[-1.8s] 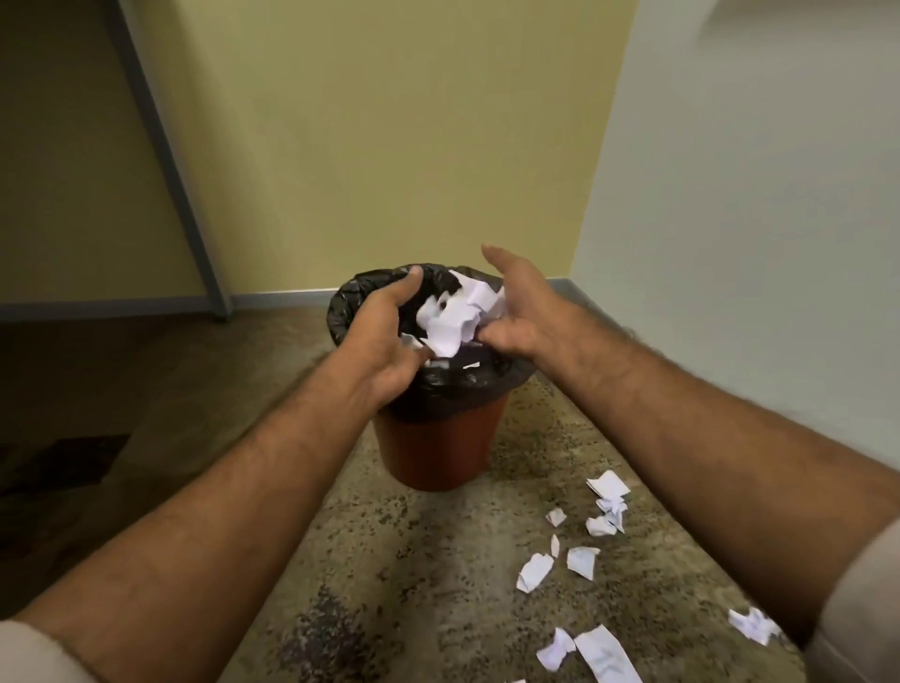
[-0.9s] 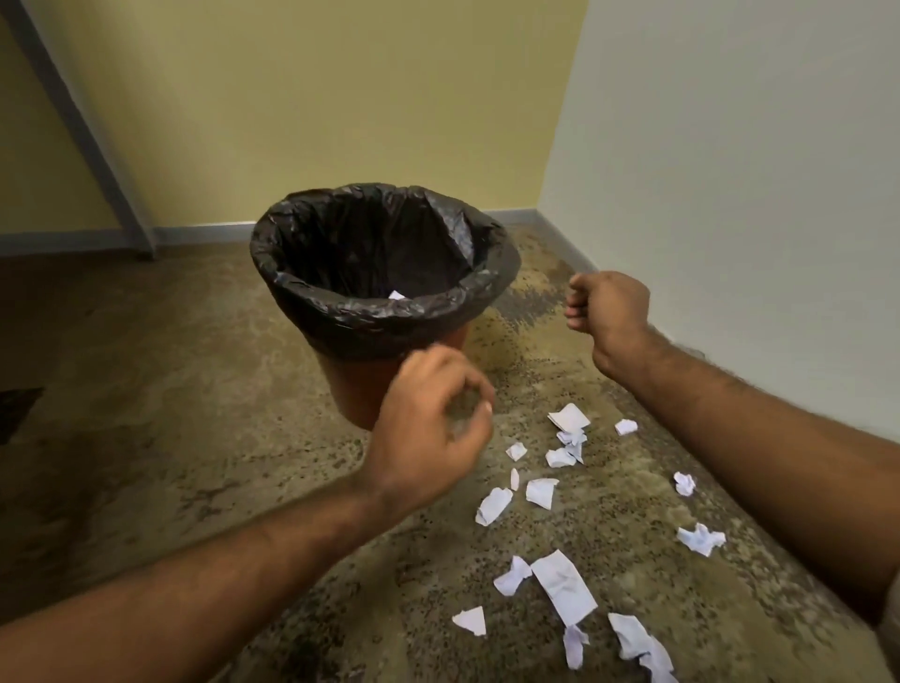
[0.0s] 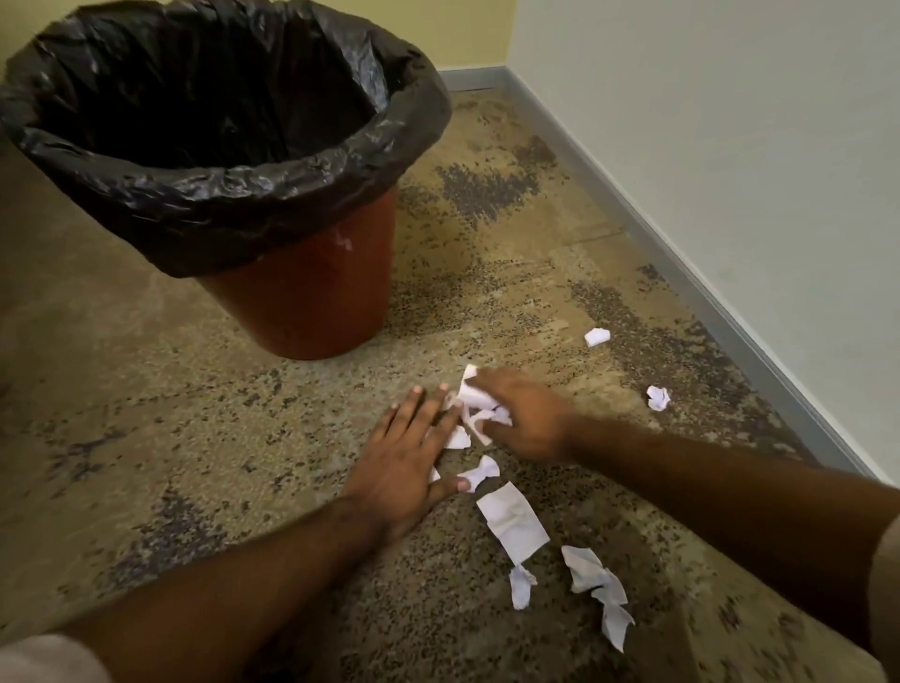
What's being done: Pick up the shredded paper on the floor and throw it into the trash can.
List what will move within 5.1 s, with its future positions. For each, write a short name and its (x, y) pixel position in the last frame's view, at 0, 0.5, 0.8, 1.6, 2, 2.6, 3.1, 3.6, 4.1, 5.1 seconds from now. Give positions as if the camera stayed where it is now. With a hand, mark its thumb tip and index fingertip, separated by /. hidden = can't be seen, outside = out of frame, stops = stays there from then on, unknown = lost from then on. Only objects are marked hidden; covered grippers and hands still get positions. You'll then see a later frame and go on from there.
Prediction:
bunch of white paper scraps: (485, 458) (512, 495) (502, 515) (460, 556) (439, 549) hidden outside hidden hidden hidden
bunch of crumpled white paper scraps: (600, 589) (600, 589) (600, 589) (600, 589) (600, 589) (600, 589) (600, 589) (600, 589) (600, 589) outside
left hand: (472, 476)/(455, 395) (461, 460)/(492, 430) (432, 493)/(466, 452) (398, 516)/(420, 504) (382, 497)/(413, 499) (292, 174)/(284, 156) outside (191, 73)/(158, 16) (501, 654)/(507, 551) (458, 585)/(475, 575)
right hand: (478, 419)/(467, 371) (573, 357)/(590, 314) (593, 393)/(592, 364) (477, 581)/(445, 493) (485, 543)/(466, 522) (257, 154)/(253, 97) outside (294, 27)/(273, 9) (550, 452)/(530, 440) outside

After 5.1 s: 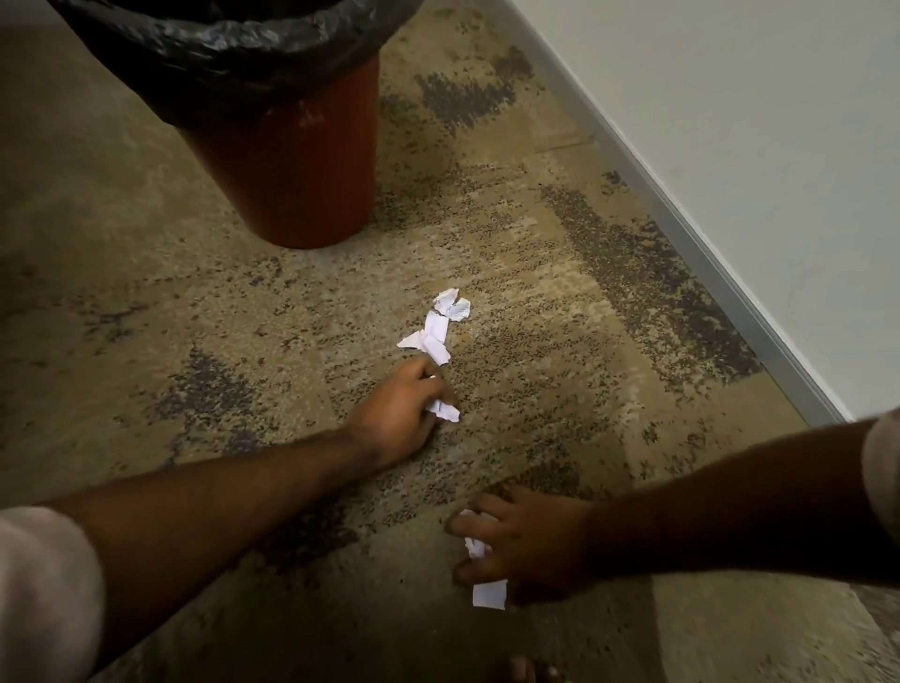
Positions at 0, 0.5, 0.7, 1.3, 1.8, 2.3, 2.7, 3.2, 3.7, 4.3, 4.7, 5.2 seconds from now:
bunch of crumpled white paper scraps: (482, 560) (491, 442) (485, 336) (451, 314) (463, 300) (380, 223) (312, 80) outside outside outside outside hidden
left hand: (439, 407)/(453, 401) (437, 358)/(453, 348) (442, 362)/(458, 354) (402, 363)/(424, 351) (392, 337)/(397, 326) (362, 209)/(360, 188) (295, 47)/(298, 20) outside outside outside outside outside
right hand: (507, 590)/(450, 562) (496, 436)/(479, 437) (483, 337)/(478, 335) (458, 320)/(441, 300) (455, 302)/(450, 292) (386, 233)/(371, 206) (333, 105)/(316, 57) outside outside outside outside outside

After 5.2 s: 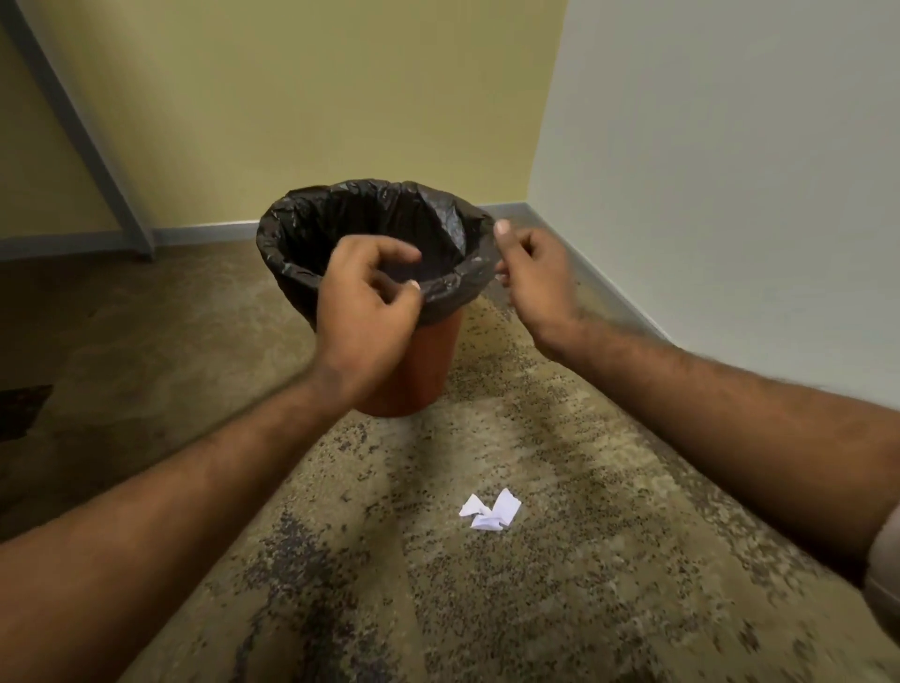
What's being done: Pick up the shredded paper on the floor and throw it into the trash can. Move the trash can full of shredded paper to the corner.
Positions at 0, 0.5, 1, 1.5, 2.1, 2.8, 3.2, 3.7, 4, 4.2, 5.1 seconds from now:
red trash can with black liner: (387, 296) (387, 296) (387, 296) (387, 296) (387, 296) (387, 296) (387, 296) (387, 296) (387, 296) (387, 296) (386, 266)
small white paper scrap: (487, 521) (487, 521) (488, 526) (449, 527) (378, 533) (364, 505) (386, 345) (335, 223) (352, 233) (372, 208) hidden
small white paper scrap: (506, 506) (506, 506) (510, 520) (517, 537) (466, 526) (461, 490) (415, 365) (420, 201) hidden hidden hidden
left hand: (411, 280)/(413, 250) (487, 512)/(483, 477) (484, 526)/(489, 520) (437, 529)/(450, 531) (376, 529)/(384, 530) (367, 501)/(370, 501) (398, 343)/(394, 343) (342, 210)/(337, 228) (354, 233)/(352, 238) (379, 198)/(370, 213) (308, 248)/(259, 216)
right hand: (503, 223)/(497, 256) (528, 473)/(510, 459) (521, 520)/(501, 505) (531, 526)/(527, 529) (480, 509)/(472, 523) (474, 487)/(461, 490) (417, 370)/(403, 367) (412, 217)/(412, 202) (436, 223)/(434, 189) (444, 212)/(438, 196) (456, 242)/(491, 212)

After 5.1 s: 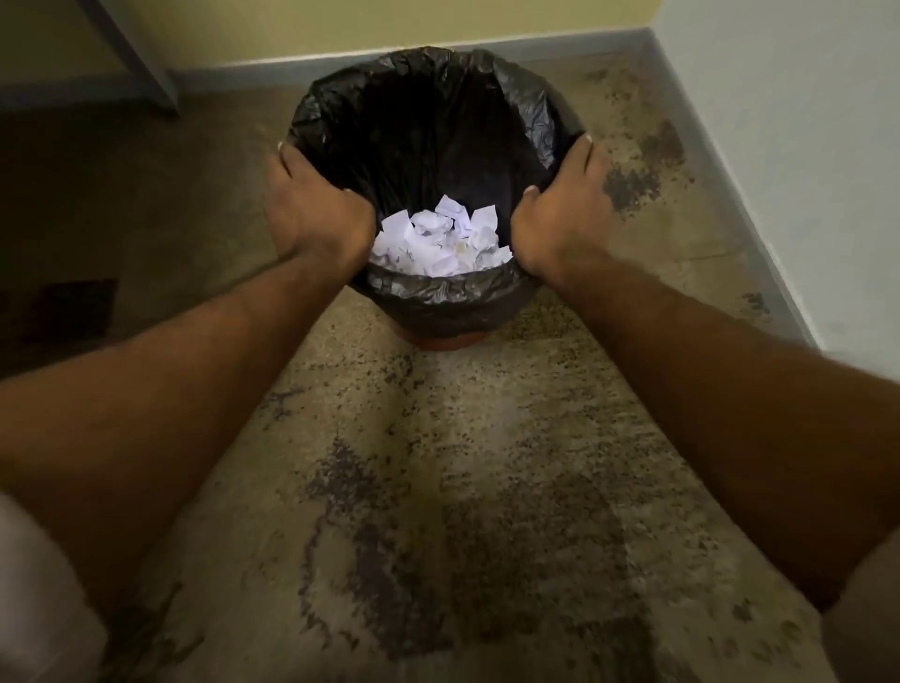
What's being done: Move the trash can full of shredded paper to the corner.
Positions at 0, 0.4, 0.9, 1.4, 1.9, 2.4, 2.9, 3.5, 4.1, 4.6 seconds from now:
red trash can with black liner: (439, 204) (439, 196) (439, 214) (441, 224) (449, 171) outside hidden hidden outside outside
left hand: (340, 187)/(276, 136) (355, 201)/(283, 145) (353, 216)/(290, 149) (358, 216)/(292, 167) (258, 118)/(287, 112) unknown
right hand: (535, 184)/(594, 132) (535, 195)/(591, 142) (539, 190)/(590, 146) (520, 185)/(588, 151) (620, 82)/(604, 91) unknown

